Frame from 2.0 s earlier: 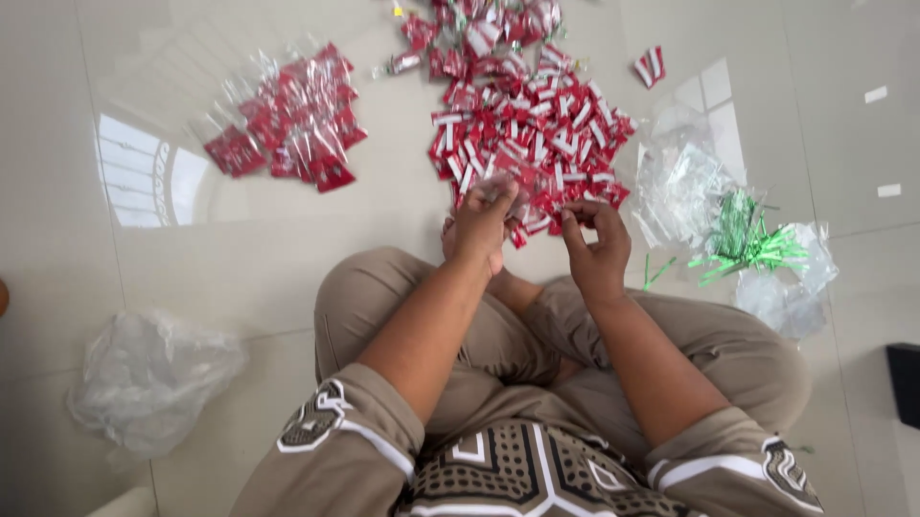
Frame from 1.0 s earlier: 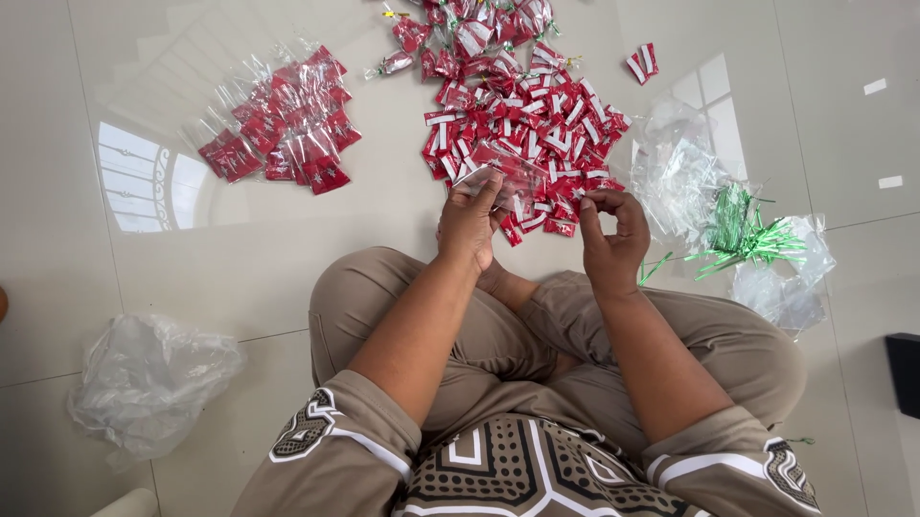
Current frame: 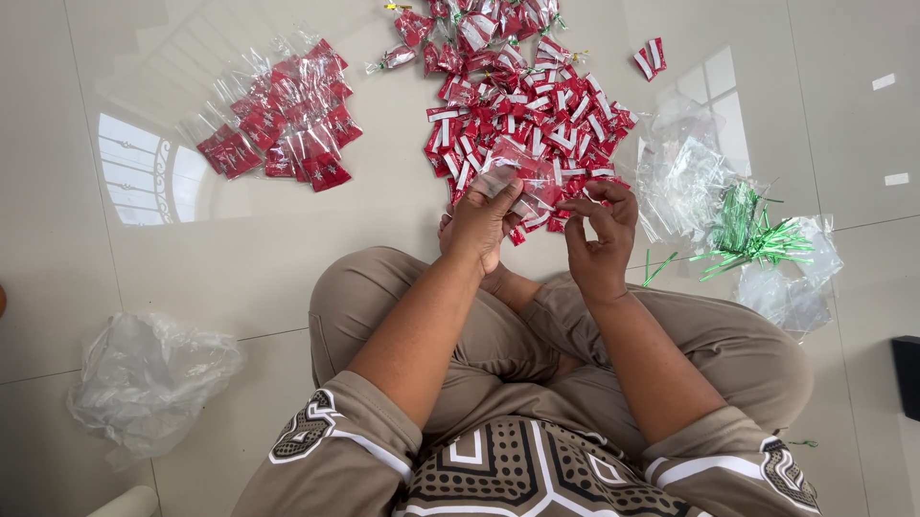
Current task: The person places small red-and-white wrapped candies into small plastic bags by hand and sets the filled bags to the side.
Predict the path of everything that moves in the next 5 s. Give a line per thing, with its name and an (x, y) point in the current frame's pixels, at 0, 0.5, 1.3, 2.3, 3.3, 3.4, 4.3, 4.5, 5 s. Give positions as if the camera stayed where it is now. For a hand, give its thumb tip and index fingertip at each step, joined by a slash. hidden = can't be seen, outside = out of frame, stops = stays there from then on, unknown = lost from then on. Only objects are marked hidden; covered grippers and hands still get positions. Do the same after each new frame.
small clear plastic bag: (515, 175) (523, 178) (524, 179) (503, 163) (508, 167) (513, 169) (535, 183) (536, 178) (541, 178)
red-and-white wrapped candy: hidden hidden hidden (608, 180) (574, 198) (565, 194) (551, 202) (550, 196) (546, 190)
left hand: (516, 183)/(509, 174) (526, 182)/(517, 174) (527, 184)/(522, 178) (478, 169)/(487, 174) (480, 169)/(488, 177) (486, 171)/(494, 179) (513, 185)/(517, 188) stops
right hand: (573, 208)/(560, 204) (569, 218)/(550, 203) (576, 212)/(557, 189) (614, 190)/(606, 174) (575, 203)/(581, 196) (573, 205)/(579, 195) (555, 208)/(562, 208) (561, 207)/(568, 204) (568, 211)/(547, 198)

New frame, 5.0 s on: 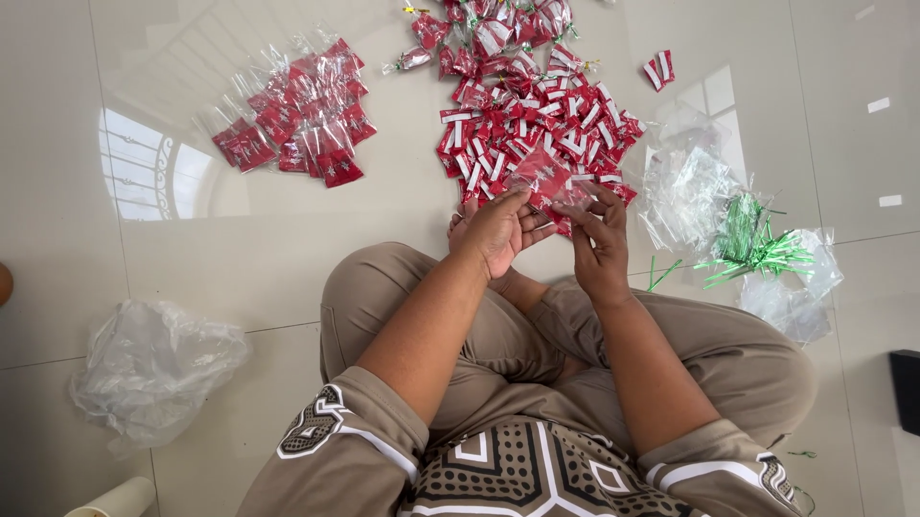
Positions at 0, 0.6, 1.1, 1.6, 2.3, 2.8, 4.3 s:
small clear plastic bag: (548, 182) (551, 187) (555, 188) (558, 185) (556, 189) (545, 187) (348, 152)
left hand: (526, 188)/(526, 194) (535, 200)/(542, 202) (557, 200)/(555, 210) (544, 203)/(542, 205) (544, 210)/(547, 209) (528, 195)/(536, 194) (338, 164)/(339, 159)
right hand: (574, 216)/(554, 202) (562, 228)/(540, 204) (560, 230)/(548, 197) (570, 233)/(554, 190) (570, 234)/(553, 192) (557, 251)/(546, 205) (695, 232)/(689, 219)

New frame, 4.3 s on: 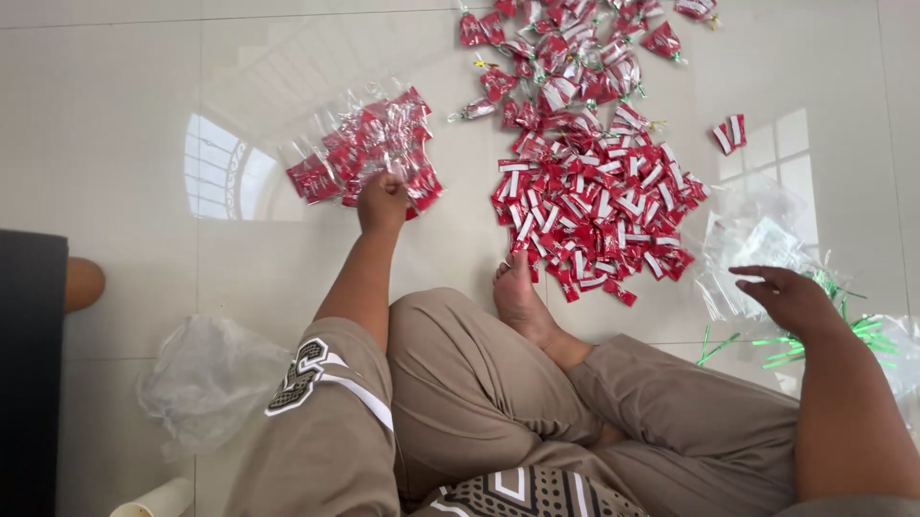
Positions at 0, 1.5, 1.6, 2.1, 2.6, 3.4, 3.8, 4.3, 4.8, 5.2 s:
small clear plastic bag: hidden hidden hidden hidden hidden hidden (747, 243) (718, 228) (613, 225) (596, 224)
left hand: (402, 191)/(403, 187) (579, 314)/(581, 295) (580, 312)/(584, 292) (583, 314)/(585, 294) (577, 317)/(582, 297) (570, 316)/(575, 297) (574, 319)/(576, 301) (593, 263)/(593, 242) (574, 228)/(574, 230) (569, 228)/(567, 232)
right hand: (744, 289)/(738, 275) (708, 269)/(702, 256) (705, 280)/(701, 266) (731, 271)/(734, 252) (726, 290)/(739, 264) (768, 259)/(757, 245) (750, 256)/(765, 256) (745, 233)/(746, 225) (669, 238)/(669, 227) (636, 257)/(630, 241)

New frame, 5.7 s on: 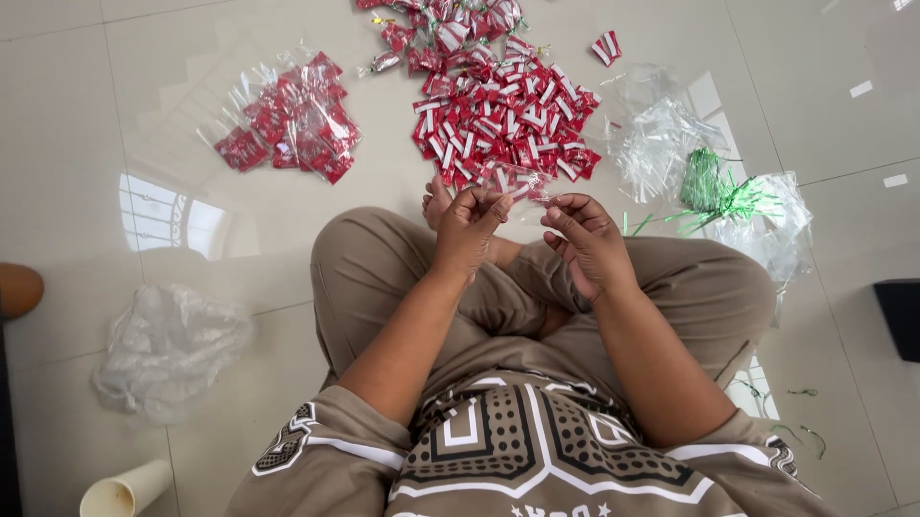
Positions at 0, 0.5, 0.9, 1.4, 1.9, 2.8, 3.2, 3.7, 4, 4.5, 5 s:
small clear plastic bag: (517, 197) (519, 237) (495, 272) (523, 200) (509, 171) (468, 129) (416, 114) (429, 128) (426, 124) (422, 117) (443, 113)
red-and-white wrapped candy: hidden hidden hidden hidden hidden hidden hidden hidden (526, 125) (494, 137) (461, 119)
left hand: (511, 201)/(503, 200) (519, 241)/(510, 235) (482, 265)/(477, 253) (523, 168)/(499, 142) (480, 127)/(511, 127) (434, 96)/(445, 90) (371, 81)/(383, 79) (382, 93)/(400, 89) (379, 95)/(397, 89) (371, 91)/(388, 76) (400, 85)/(413, 61)
right hand: (549, 209)/(556, 203) (574, 259)/(558, 249) (545, 273)/(527, 252) (543, 227)/(546, 203) (517, 204)/(514, 187) (464, 159)/(455, 131) (506, 117)/(503, 113) (515, 151)/(514, 135) (525, 123)/(527, 128) (509, 140)/(505, 132) (484, 149)/(470, 125)

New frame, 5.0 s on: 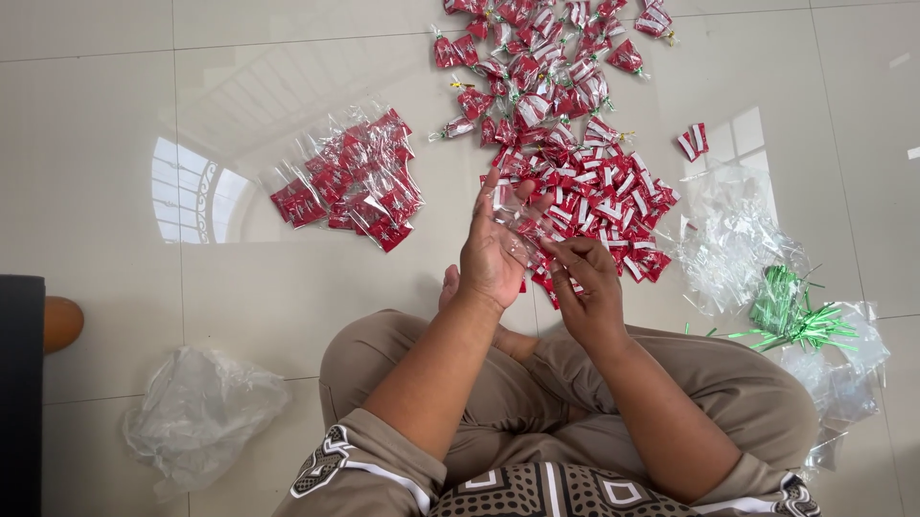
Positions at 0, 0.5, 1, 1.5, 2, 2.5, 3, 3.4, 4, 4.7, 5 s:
small clear plastic bag: (517, 223) (546, 245) (551, 239) (496, 205) (502, 208) (504, 212) (507, 210) (513, 212) (518, 212) (537, 222) (542, 226)
red-and-white wrapped candy: (536, 234) (543, 224) (542, 213) (486, 191) (491, 195) (492, 195) (496, 196) (500, 195) (505, 194) (525, 198) (531, 202)
red-and-white wrapped candy: hidden hidden hidden hidden hidden (571, 223) (548, 235) (548, 230) (533, 223) (539, 227) (540, 219)
left hand: (480, 195)/(494, 169) (520, 206)/(548, 187) (519, 206)/(553, 194) (462, 193)/(474, 173) (468, 195)/(480, 181) (467, 197)/(487, 185) (474, 199)/(487, 177) (479, 196)/(491, 170) (478, 188)/(506, 173) (509, 200)/(533, 190) (506, 193)/(541, 186)
right hand: (554, 264)/(545, 243) (562, 263)/(544, 230) (570, 264)/(547, 236) (630, 230)/(615, 192) (547, 253)/(544, 240) (580, 237)/(587, 225) (553, 246)/(561, 240) (559, 244)/(566, 238) (577, 248)/(558, 227) (557, 261)/(544, 247) (561, 261)/(543, 253)

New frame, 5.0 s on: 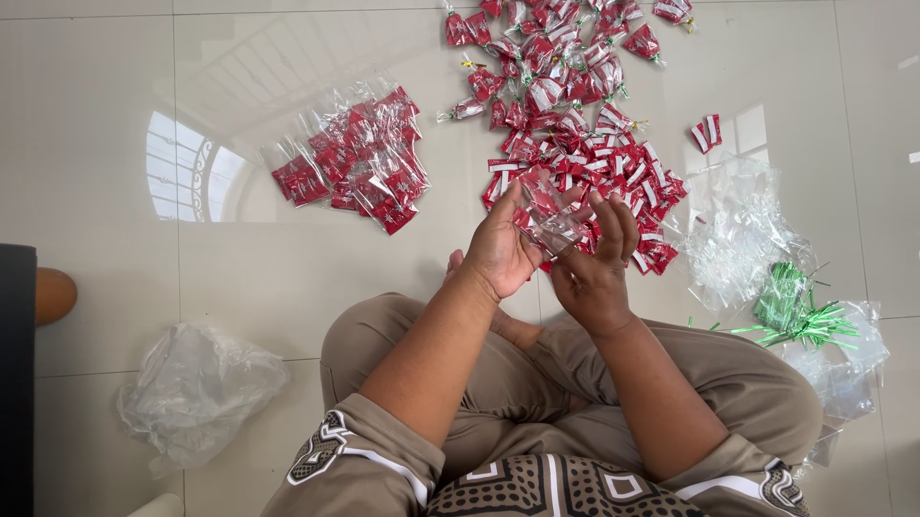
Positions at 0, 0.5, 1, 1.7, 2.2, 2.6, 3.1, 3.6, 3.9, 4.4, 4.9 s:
small clear plastic bag: (546, 213) (555, 224) (544, 206) (505, 185) (505, 184) (512, 191) (512, 191) (512, 189) (508, 185) (512, 186) (529, 190)
red-and-white wrapped candy: (536, 188) (534, 185) (531, 181) (490, 172) (489, 170) (496, 175) (497, 176) (497, 175) (491, 170) (496, 173) (514, 172)
red-and-white wrapped candy: (545, 205) (541, 201) (538, 197) (502, 178) (501, 176) (507, 181) (508, 181) (509, 181) (504, 175) (508, 178) (525, 180)
red-and-white wrapped candy: hidden hidden hidden hidden hidden (607, 198) (634, 206) (623, 193) (607, 198) (560, 225) (543, 216)
left hand: (511, 177)/(547, 171) (528, 186)/(568, 188) (514, 183)/(545, 189) (480, 173)/(503, 163) (481, 177)/(498, 169) (490, 178)/(511, 170) (492, 180)/(514, 164) (491, 180)/(513, 162) (484, 177)/(507, 159) (485, 179)/(511, 160) (510, 169)/(533, 164)
right hand: (565, 249)/(547, 240) (570, 247)/(539, 215) (571, 243)/(566, 239) (603, 228)/(574, 197) (551, 249)/(533, 231) (602, 210)/(599, 203) (622, 201)/(626, 200) (629, 199)/(628, 188) (608, 204)/(610, 197) (567, 232)/(567, 225) (555, 238)/(558, 222)

